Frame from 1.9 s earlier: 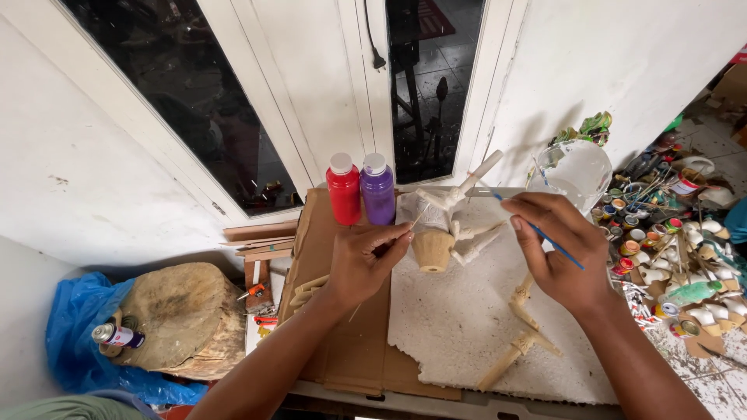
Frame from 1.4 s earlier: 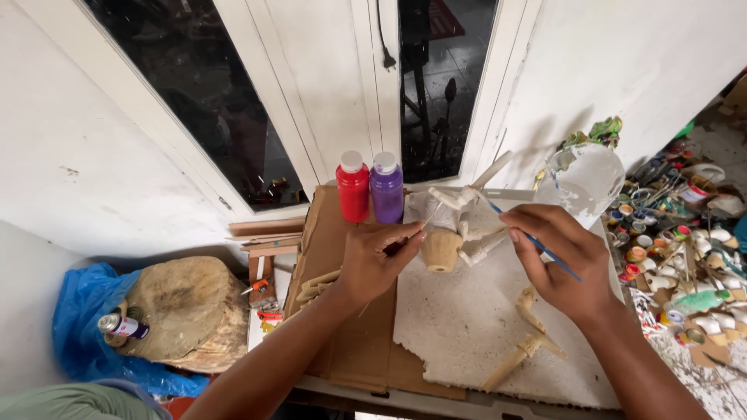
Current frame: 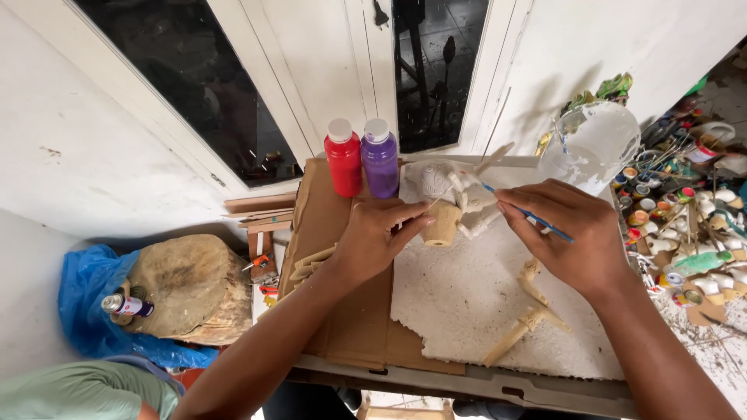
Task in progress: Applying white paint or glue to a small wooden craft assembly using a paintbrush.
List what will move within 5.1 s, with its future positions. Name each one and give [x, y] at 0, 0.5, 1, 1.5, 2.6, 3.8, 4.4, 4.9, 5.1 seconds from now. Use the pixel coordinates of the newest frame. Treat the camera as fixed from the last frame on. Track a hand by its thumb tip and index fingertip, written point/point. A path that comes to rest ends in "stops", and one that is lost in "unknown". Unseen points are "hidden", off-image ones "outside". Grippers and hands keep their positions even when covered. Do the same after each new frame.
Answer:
blue paintbrush: [523, 211] [524, 209] [507, 224] [518, 221] [497, 228] [513, 213] [515, 239] [504, 227] [509, 225]
white-painted wooden limb: [473, 174] [468, 176] [467, 186] [478, 184] [486, 194] stops
bare wooden limb: [529, 280] [529, 280] [529, 280] [529, 280] [529, 280] [529, 280] [526, 279] [506, 256] [504, 244]
thin wooden skewer: [434, 202] [437, 199] hidden hidden hidden [433, 204] [433, 213] [436, 219] [431, 231]
left hand: [430, 221]/[430, 204] [430, 215]/[433, 200] [430, 216]/[432, 200] [423, 208]/[425, 204] [406, 210]/[411, 222] [409, 212]/[401, 220] [409, 217]/[404, 221] [412, 223]/[414, 224] [422, 232]/[422, 233]
right hand: [502, 210]/[498, 197] [508, 210]/[501, 195] [493, 229]/[485, 217] [516, 227]/[505, 215] [502, 238]/[494, 228] [531, 228]/[507, 217] [532, 274]/[511, 260] [516, 266]/[495, 244] [516, 258]/[495, 234]

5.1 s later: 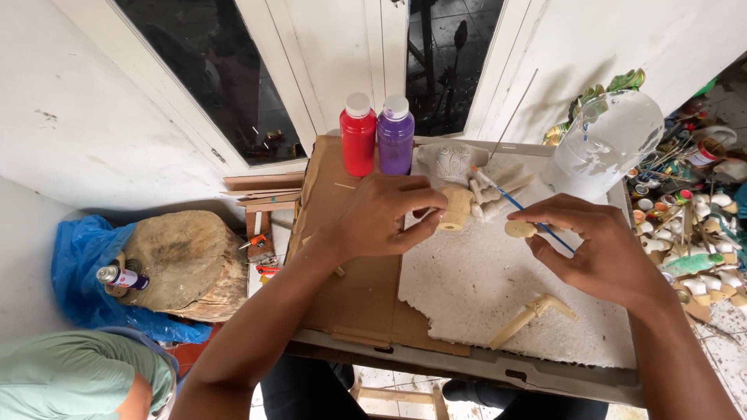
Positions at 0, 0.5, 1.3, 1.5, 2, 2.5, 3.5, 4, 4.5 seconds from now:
blue paintbrush: [525, 211] [515, 210] [519, 202] [522, 197] [519, 195] [512, 195] [506, 194] [516, 186] [582, 161]
bare wooden limb: [521, 229] [508, 223] [505, 213] [507, 210] [505, 210] [506, 214] [505, 215] [511, 207] [518, 198]
thin wooden skewer: [449, 211] [472, 218] [469, 209] [470, 206] [468, 206] [470, 211] [472, 209] [470, 199] [447, 187]
left hand: [440, 212]/[440, 213] [445, 216]/[450, 214] [442, 209]/[444, 208] [441, 207]/[443, 205] [443, 205]/[446, 203] [448, 206]/[453, 208] [450, 208]/[455, 207] [454, 200]/[461, 196] [430, 190]/[431, 191]
right hand: [529, 245]/[511, 219] [520, 236]/[511, 220] [517, 229]/[508, 203] [517, 224]/[508, 202] [518, 223]/[504, 203] [504, 229]/[504, 211] [503, 226]/[503, 208] [504, 233]/[507, 197] [581, 200]/[570, 172]

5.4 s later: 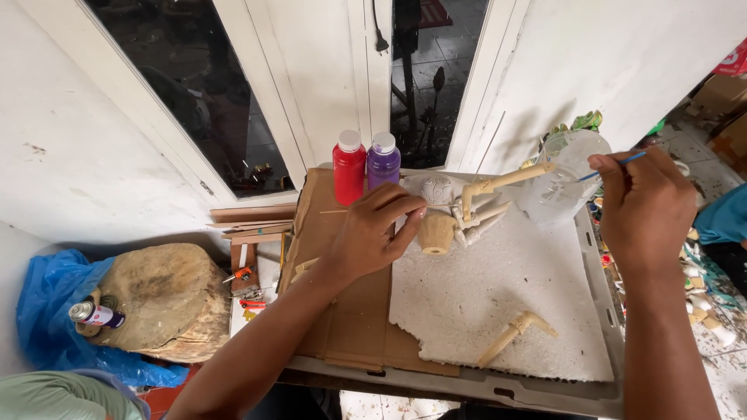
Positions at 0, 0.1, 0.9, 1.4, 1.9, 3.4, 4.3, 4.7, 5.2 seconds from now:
blue paintbrush: [601, 171] [607, 171] [617, 173] [621, 178] [616, 222] [547, 222] [548, 216] [547, 208] [554, 218]
bare wooden limb: [496, 182] [496, 183] [484, 159] [482, 158] [482, 179] [485, 173] [487, 180] [490, 186] [491, 187]
thin wooden skewer: [439, 207] [438, 206] [432, 186] [432, 187] [435, 200] [436, 201] [440, 205] stops
left hand: [421, 211]/[424, 208] [419, 211]/[422, 208] [411, 195]/[417, 190] [411, 196]/[416, 191] [417, 206]/[419, 204] [417, 205]/[419, 205] [420, 210]/[422, 210] stops
right hand: [598, 155]/[611, 180] [597, 161]/[609, 183] [615, 151]/[641, 197] [636, 165]/[620, 185] [633, 229]/[602, 214] [576, 223]/[544, 223] [574, 216]/[544, 219] [575, 211]/[548, 214] [581, 215]/[557, 222]

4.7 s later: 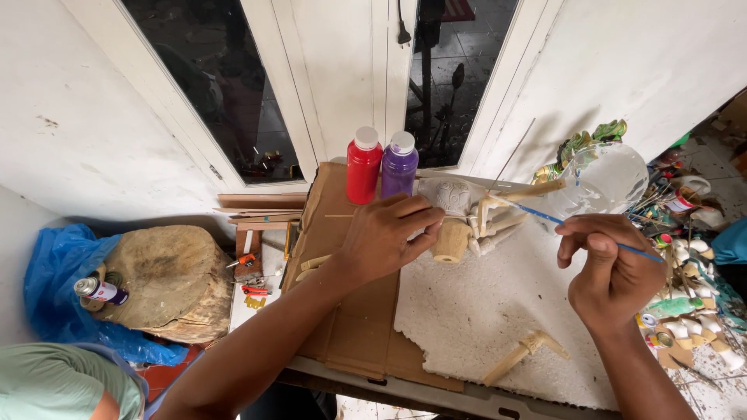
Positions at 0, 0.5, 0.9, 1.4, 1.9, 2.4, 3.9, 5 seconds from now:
blue paintbrush: [572, 226] [578, 238] [577, 245] [582, 235] [584, 233] [570, 237] [556, 238] [552, 246]
thin wooden skewer: [458, 217] [457, 217] [456, 217] [455, 215] [455, 215] [455, 211] [451, 199] [448, 199]
left hand: [436, 216]/[438, 219] [434, 217]/[437, 220] [436, 219]/[438, 220] [434, 218]/[436, 218] [435, 218]/[436, 218] [434, 215]/[436, 214] [429, 209]/[433, 204] [427, 205]/[431, 202]
right hand: [603, 232]/[571, 232] [609, 238]/[581, 241] [606, 246]/[575, 247] [601, 238]/[568, 232] [606, 235]/[572, 230] [593, 242]/[561, 237] [582, 253]/[549, 242] [571, 254]/[547, 245]

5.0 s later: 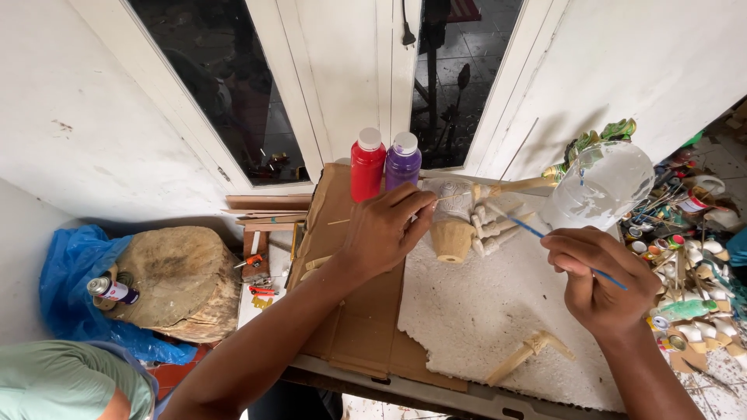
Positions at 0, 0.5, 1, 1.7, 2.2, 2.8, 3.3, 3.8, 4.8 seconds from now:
blue paintbrush: [556, 245] [568, 241] [570, 244] [571, 247] [574, 249] [642, 198] [649, 194] [669, 203] [623, 237]
bare wooden limb: [508, 187] [507, 175] [513, 174] [514, 181] [510, 174] [506, 169] [503, 172] [501, 163] [500, 157]
right hand: [574, 253]/[550, 245] [592, 257]/[563, 239] [590, 253]/[562, 242] [592, 250]/[563, 245] [595, 251]/[564, 247] [665, 186]/[654, 193] [675, 186]/[659, 191] [700, 201]/[663, 202] [648, 256]/[621, 234]

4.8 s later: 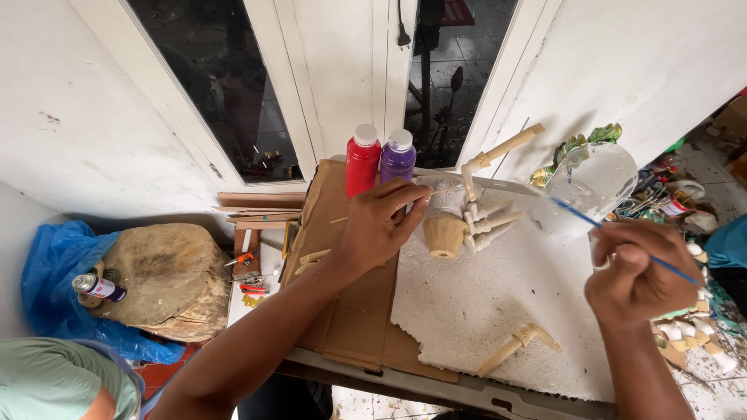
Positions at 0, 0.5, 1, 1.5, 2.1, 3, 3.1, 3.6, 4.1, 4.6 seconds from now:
blue paintbrush: [609, 231] [558, 224] [559, 218] [567, 211] [566, 214] [553, 214] [554, 214] [545, 221] [548, 225] [549, 228]
bare wooden limb: [494, 154] [494, 152] [498, 155] [501, 159] [499, 157] [498, 164] [498, 166] [499, 174] [502, 186] [502, 195]
right hand: [633, 248]/[607, 229] [589, 231]/[562, 223] [588, 224]/[563, 221] [595, 220]/[571, 213] [596, 221]/[572, 218] [574, 219]/[555, 211] [575, 219]/[554, 211] [568, 230]/[546, 218] [570, 231]/[547, 226] [572, 233]/[549, 231]

